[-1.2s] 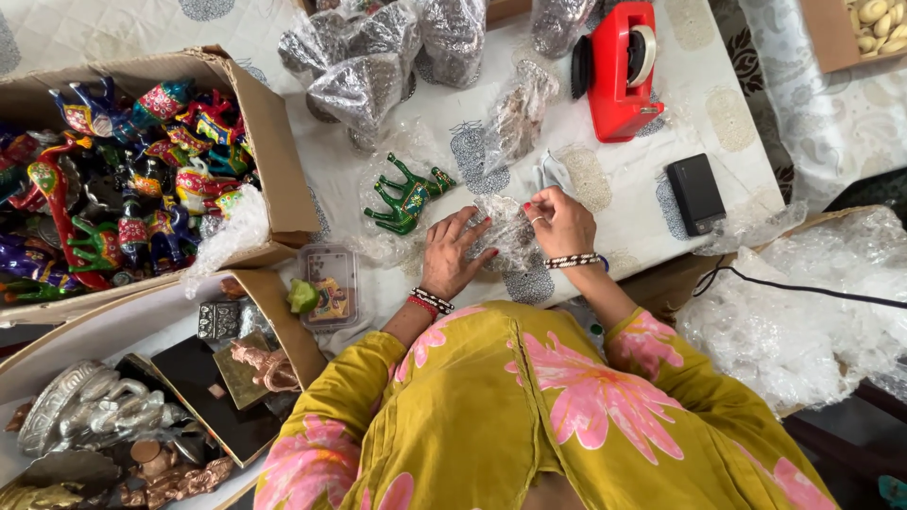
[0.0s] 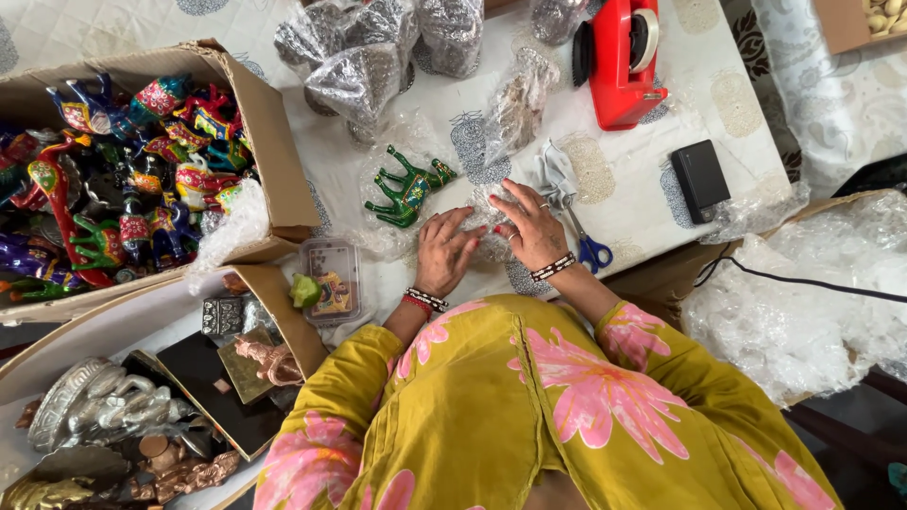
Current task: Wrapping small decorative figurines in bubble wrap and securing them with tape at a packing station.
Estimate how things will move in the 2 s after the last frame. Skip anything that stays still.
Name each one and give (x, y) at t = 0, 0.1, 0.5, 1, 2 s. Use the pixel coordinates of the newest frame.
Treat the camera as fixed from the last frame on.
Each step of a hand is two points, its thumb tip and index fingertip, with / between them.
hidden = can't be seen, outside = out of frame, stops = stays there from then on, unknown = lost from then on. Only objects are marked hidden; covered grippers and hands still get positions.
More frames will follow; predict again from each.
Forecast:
right hand: (507, 230)/(492, 197) (508, 230)/(492, 197) (505, 231)/(492, 197) (494, 241)/(489, 198) (602, 133)/(601, 128)

